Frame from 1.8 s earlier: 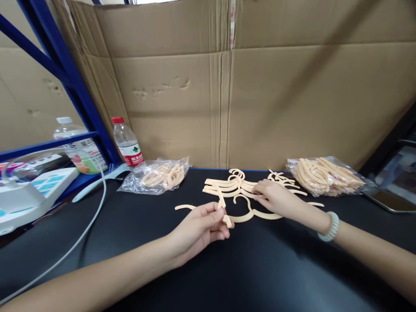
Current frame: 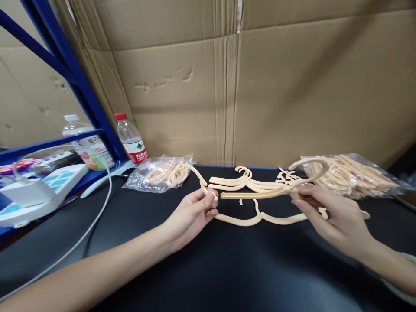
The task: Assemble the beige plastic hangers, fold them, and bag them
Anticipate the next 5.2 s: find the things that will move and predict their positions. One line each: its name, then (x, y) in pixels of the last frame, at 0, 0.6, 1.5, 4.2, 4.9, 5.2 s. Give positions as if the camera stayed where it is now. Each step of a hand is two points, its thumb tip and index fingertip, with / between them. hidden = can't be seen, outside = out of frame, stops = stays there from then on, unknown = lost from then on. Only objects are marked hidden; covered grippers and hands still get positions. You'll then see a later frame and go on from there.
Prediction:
beige plastic hanger: (289, 188) (289, 194) (286, 201) (259, 209) stops
small beige hanger end piece: (203, 184) (209, 189) (209, 192) (196, 218) (197, 222) (194, 226)
left hand: (217, 194)/(215, 196) (221, 202)/(217, 202) (222, 210)/(213, 209) unknown
right hand: (298, 200)/(294, 196) (296, 204)/(289, 200) (297, 207)/(290, 208) (274, 219)/(266, 221) (272, 218)/(262, 218) (271, 219)/(261, 217)

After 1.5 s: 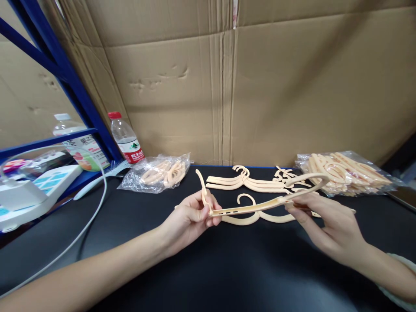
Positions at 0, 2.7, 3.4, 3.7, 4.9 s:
beige plastic hanger: (283, 200) (257, 208) (255, 208) (253, 208) (257, 217)
small beige hanger end piece: (205, 193) (192, 220) (193, 224) (190, 228) (191, 210)
right hand: (294, 206)/(287, 207) (271, 218)/(263, 220) (270, 217)/(260, 217) (268, 218)/(258, 216) (281, 226)/(276, 225)

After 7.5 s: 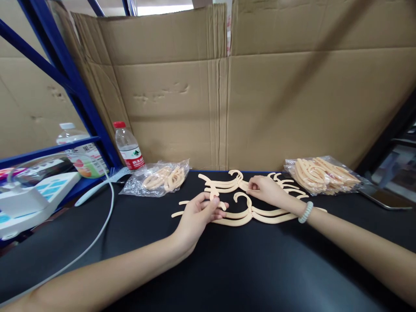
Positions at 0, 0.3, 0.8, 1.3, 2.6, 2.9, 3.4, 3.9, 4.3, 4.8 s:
beige plastic hanger: (240, 185) (245, 174) (274, 168) (280, 197) (284, 211) (281, 212) (276, 221) (269, 208) (272, 205) (259, 223)
small beige hanger end piece: (212, 191) (209, 186) (205, 197) (201, 195) (212, 203) (210, 202) (202, 204) (197, 212) (195, 206) (190, 225)
left hand: (224, 197)/(219, 202) (220, 194)/(215, 198) (226, 207)/(220, 204) (222, 205)/(215, 200) (228, 220)/(219, 219) (229, 222)/(218, 220) (225, 220)/(210, 217) (224, 216)/(211, 217) (247, 279)/(259, 285) (247, 299)/(248, 243)
right hand: (248, 189)/(252, 192) (250, 180)/(255, 182) (278, 179)/(284, 182) (277, 200)/(278, 209) (284, 217)/(281, 226) (283, 217)/(280, 226) (277, 235)/(276, 237) unknown

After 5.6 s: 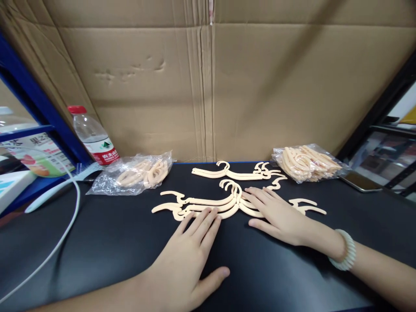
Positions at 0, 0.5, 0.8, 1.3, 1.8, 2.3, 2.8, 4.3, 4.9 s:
beige plastic hanger: (227, 173) (227, 173) (227, 173) (227, 173) (227, 173) (226, 173) (227, 165) (264, 182) (268, 189)
small beige hanger end piece: (259, 166) (259, 166) (260, 167) (255, 162) (220, 207) (200, 215) (191, 210) (171, 194) (179, 202)
left hand: (226, 270)/(226, 220) (222, 265)/(229, 221) (219, 264)/(232, 228) (217, 275)/(234, 237) (216, 224)/(222, 209) (210, 215)/(206, 227) (208, 214)/(199, 219) (192, 199)/(190, 205) (201, 215)/(196, 217)
right hand: (249, 222)/(240, 197) (259, 187)/(251, 184) (262, 166)/(256, 169) (252, 163)/(248, 166) (226, 202)/(230, 201) (238, 179)/(235, 182) (241, 171)/(241, 174) (267, 189)/(265, 193) (272, 192)/(265, 194)

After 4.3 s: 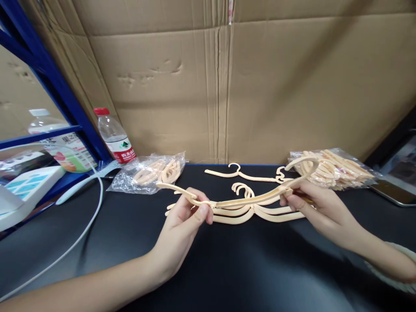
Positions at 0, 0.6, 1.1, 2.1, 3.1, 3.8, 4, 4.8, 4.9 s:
beige plastic hanger: (284, 188) (290, 197) (293, 210) (295, 209) (296, 217) (285, 191) (269, 198) (256, 216) (255, 216)
small beige hanger end piece: (188, 196) (198, 205) (197, 202) (189, 204) (189, 202) (187, 208) (193, 222) (185, 216) (185, 215)
left hand: (208, 202)/(207, 208) (220, 221)/(214, 222) (221, 220)/(210, 221) (216, 216)/(205, 220) (216, 219)/(202, 219) (226, 230)/(219, 233) outside (244, 309)/(251, 255) (243, 308)/(250, 252)
right hand: (289, 196)/(285, 201) (296, 200)/(287, 202) (300, 210)/(288, 211) (296, 217)/(290, 212) (298, 223)/(287, 216) (289, 201)/(281, 189) (277, 205)/(270, 194) (269, 220)/(260, 220) (267, 220)/(258, 211)

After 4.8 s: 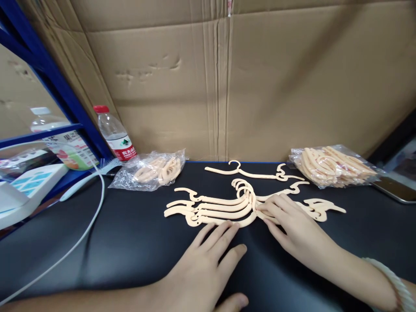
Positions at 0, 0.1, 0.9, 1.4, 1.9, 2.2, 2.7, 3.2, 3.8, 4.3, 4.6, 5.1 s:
beige plastic hanger: (239, 171) (239, 171) (239, 171) (239, 171) (239, 171) (239, 171) (239, 171) (237, 166) (285, 183) (299, 216) (300, 223) (301, 232)
small beige hanger end piece: (281, 168) (281, 168) (282, 166) (281, 158) (255, 188) (231, 241) (194, 210) (171, 206) (174, 205) (193, 211) (194, 213) (202, 227)
left hand: (241, 302)/(250, 250) (241, 301)/(248, 247) (235, 283)/(252, 245) (234, 283)/(253, 249) (234, 240)/(238, 224) (230, 221)/(228, 231) (210, 197)/(205, 206) (216, 206)/(204, 200) (213, 201)/(209, 202) (223, 222)/(212, 219) (224, 230)/(211, 224) (226, 246)/(215, 239)
right hand: (267, 216)/(259, 216) (266, 217)/(257, 208) (286, 164)/(278, 168) (280, 164)/(277, 164) (255, 190)/(254, 187) (237, 236)/(233, 251) (248, 167)/(246, 169) (240, 167)/(243, 169) (284, 186)/(279, 186) (294, 215)/(290, 220) (294, 221)/(287, 220) (293, 231)/(287, 231)

